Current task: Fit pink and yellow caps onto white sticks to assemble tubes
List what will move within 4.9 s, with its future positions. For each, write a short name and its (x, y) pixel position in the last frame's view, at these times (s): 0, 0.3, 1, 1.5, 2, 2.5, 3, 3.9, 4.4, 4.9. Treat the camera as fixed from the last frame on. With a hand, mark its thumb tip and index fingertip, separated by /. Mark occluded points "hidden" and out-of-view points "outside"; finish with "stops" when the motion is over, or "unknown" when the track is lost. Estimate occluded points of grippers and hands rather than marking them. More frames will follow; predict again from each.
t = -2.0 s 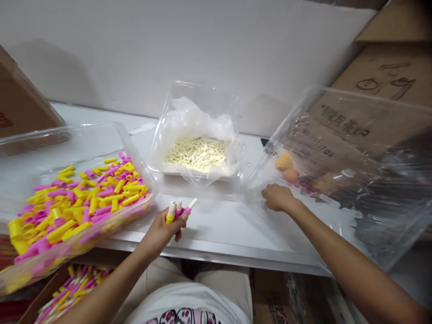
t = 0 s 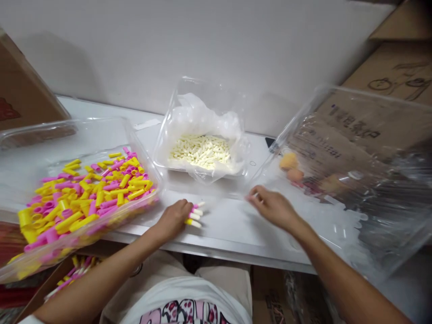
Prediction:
yellow tube with white tip: (193, 222) (187, 210) (183, 214) (184, 222) (195, 229) (188, 204) (185, 212) (196, 236) (197, 207) (203, 211)
pink tube with white tip: (198, 206) (189, 196) (196, 207) (200, 214) (203, 217) hidden hidden hidden hidden hidden
pink tube with white tip: (194, 216) (188, 203) (189, 210) (189, 217) (200, 223) (188, 198) (198, 203) (204, 217) (170, 175) (170, 175)
left hand: (183, 220)/(191, 217) (176, 208)/(185, 194) (197, 216)/(191, 226) (189, 225)/(189, 229) (189, 229)/(201, 225) (177, 204)/(185, 188) (198, 207)/(195, 217) (198, 217)/(200, 213) (199, 214)/(194, 215) (205, 216)/(199, 226)
right hand: (248, 199)/(251, 200) (273, 189)/(275, 188) (211, 200)/(211, 197) (208, 215)/(208, 214) (210, 212)/(217, 224) (263, 191)/(263, 189) (266, 186)/(266, 185) (218, 210)/(224, 220) (262, 193)/(262, 192) (223, 208)/(221, 203)

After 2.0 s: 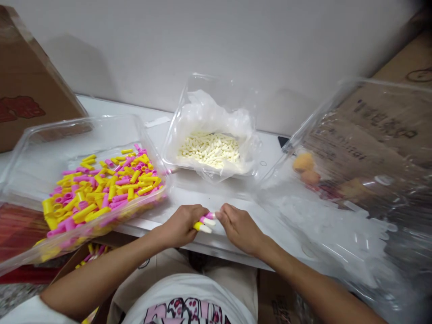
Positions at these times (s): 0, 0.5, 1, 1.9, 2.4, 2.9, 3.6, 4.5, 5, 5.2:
yellow tube with white tip: (202, 228) (195, 201) (193, 210) (203, 234) (205, 206) (211, 210) (204, 209) (194, 176) stops
pink tube with white tip: (207, 221) (195, 195) (206, 202) (211, 216) (179, 172) stops
left hand: (196, 227)/(208, 224) (185, 201)/(194, 186) (206, 206)/(203, 215) (205, 216)/(207, 212) (207, 213)/(202, 214) (213, 216)/(207, 225) (203, 213)/(200, 207) (151, 182)/(155, 182) (147, 164)/(140, 167) (155, 169)/(150, 171)
right hand: (218, 211)/(225, 225) (276, 193)/(275, 191) (279, 187)/(278, 186) (226, 210)/(233, 221) (274, 194)/(273, 194) (232, 209)/(230, 204) (204, 203)/(210, 214) (184, 150)/(186, 141) (213, 160)/(211, 161) (215, 152)/(215, 156)

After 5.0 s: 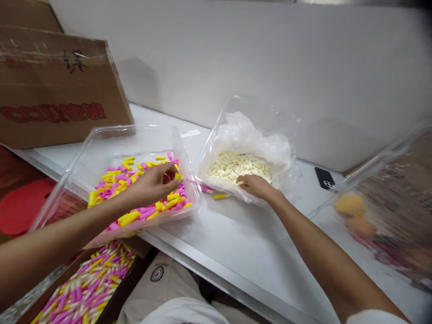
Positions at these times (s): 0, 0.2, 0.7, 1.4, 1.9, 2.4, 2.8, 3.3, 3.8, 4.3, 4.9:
yellow tube with white tip: (178, 177) (184, 187) (225, 229) (225, 238) (212, 239) (168, 185) (170, 173) (200, 220) (176, 195) (158, 193) (171, 186)
yellow tube with white tip: hidden hidden hidden hidden hidden hidden (180, 176) (213, 223) (179, 193) (179, 189) (179, 183)
left hand: (184, 181)/(176, 182) (195, 192)/(189, 190) (221, 216)/(216, 230) (221, 223)/(216, 241) (212, 244)/(208, 249) (168, 188)/(159, 191) (183, 184)/(172, 192) (213, 231)/(211, 241) (169, 201)/(175, 198) (152, 195)/(153, 193) (192, 195)/(182, 207)
right hand: (241, 183)/(238, 184) (247, 178)/(245, 180) (233, 234)/(230, 228) (235, 243)/(231, 239) (223, 242)/(219, 237) (237, 174)/(235, 170) (228, 174)/(226, 175) (229, 224)/(227, 226) (231, 198)/(229, 191) (230, 176)/(229, 176) (220, 199)/(215, 198)

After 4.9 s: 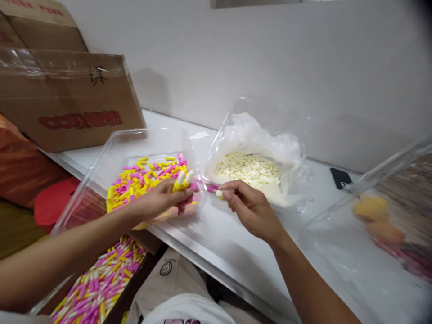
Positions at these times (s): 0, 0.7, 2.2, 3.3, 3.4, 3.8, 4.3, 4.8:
yellow tube with white tip: (179, 182) (199, 232) (170, 198) (196, 222) (200, 225) (214, 256) (205, 229) (211, 230)
yellow tube with white tip: (187, 179) (205, 224) (180, 194) (205, 219) (209, 222) (223, 246) (212, 228) (218, 229)
pink tube with white tip: (194, 187) (208, 215) (190, 194) (213, 220) (218, 224) (232, 244) (220, 227) (226, 229)
pink tube with white tip: hidden hidden (196, 201) (221, 226) (228, 230) (235, 242) (233, 231) (241, 235)
small white stick: hidden hidden hidden (235, 217) (236, 224) (234, 224) (232, 223) (241, 228)
left hand: (199, 190)/(189, 202) (183, 224)/(194, 219) (200, 208)/(192, 217) (223, 229)/(216, 233) (228, 234)/(219, 237) (224, 250)/(227, 253) (230, 236)/(224, 243) (233, 239)/(224, 249)
right hand: (225, 195)/(220, 194) (208, 217)/(208, 218) (231, 173)/(228, 170) (242, 211)/(237, 220) (241, 221)/(234, 227) (239, 234)/(236, 242) (345, 249)/(340, 245) (319, 228)/(319, 221)

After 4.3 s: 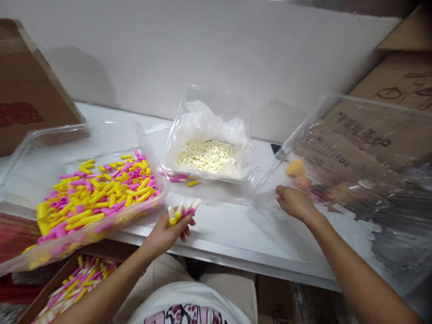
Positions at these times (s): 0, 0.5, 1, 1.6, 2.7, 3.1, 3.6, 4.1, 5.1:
yellow tube with white tip: (171, 216) (178, 215) (181, 223) (193, 247) (188, 221) (185, 219) (200, 249) (213, 224) (188, 219)
yellow tube with white tip: (179, 212) (184, 211) (188, 216) (202, 237) (197, 218) (196, 219) (209, 238) (215, 218) (202, 216)
pink tube with white tip: (186, 210) (192, 209) (197, 218) (209, 234) (205, 218) (209, 221) (211, 227) (217, 212) hidden
pink tube with white tip: (194, 207) (201, 208) (208, 215) (214, 223) (209, 210) (209, 210) (209, 210) hidden hidden
small white stick: (196, 203) (205, 205) (214, 214) hidden hidden hidden hidden hidden hidden
left hand: (195, 214)/(193, 223) (199, 216)/(193, 228) (203, 224)/(196, 232) (198, 236)/(206, 227) (207, 223)/(202, 234) (207, 229)/(204, 239) (194, 237)/(205, 231) (203, 215)/(213, 204) (207, 221)/(208, 229)
right hand: (281, 199)/(279, 197) (262, 188)/(262, 182) (221, 216)/(218, 213) (218, 223)/(225, 232) (240, 202)/(239, 196) (223, 219)/(220, 216) (215, 219)/(223, 237) (263, 200)/(260, 197) (222, 210)/(219, 210)

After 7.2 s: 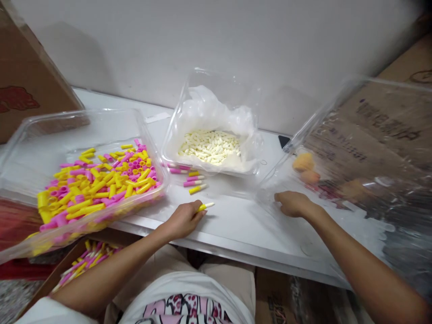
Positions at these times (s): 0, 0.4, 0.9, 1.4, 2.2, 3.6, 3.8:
yellow tube with white tip: (205, 207) (222, 210) (219, 223) (212, 220) (211, 228) (191, 189) (191, 189)
left hand: (205, 211)/(199, 217) (218, 213)/(215, 224) (220, 228)/(213, 238) (213, 226)/(205, 232) (199, 228)/(199, 232) (195, 212)/(197, 198) (128, 184)/(134, 188)
right hand: (287, 205)/(279, 203) (247, 205)/(245, 199) (228, 226)/(227, 224) (217, 225)/(221, 222) (216, 217)/(223, 243) (212, 159)/(210, 160) (211, 158)/(215, 162)

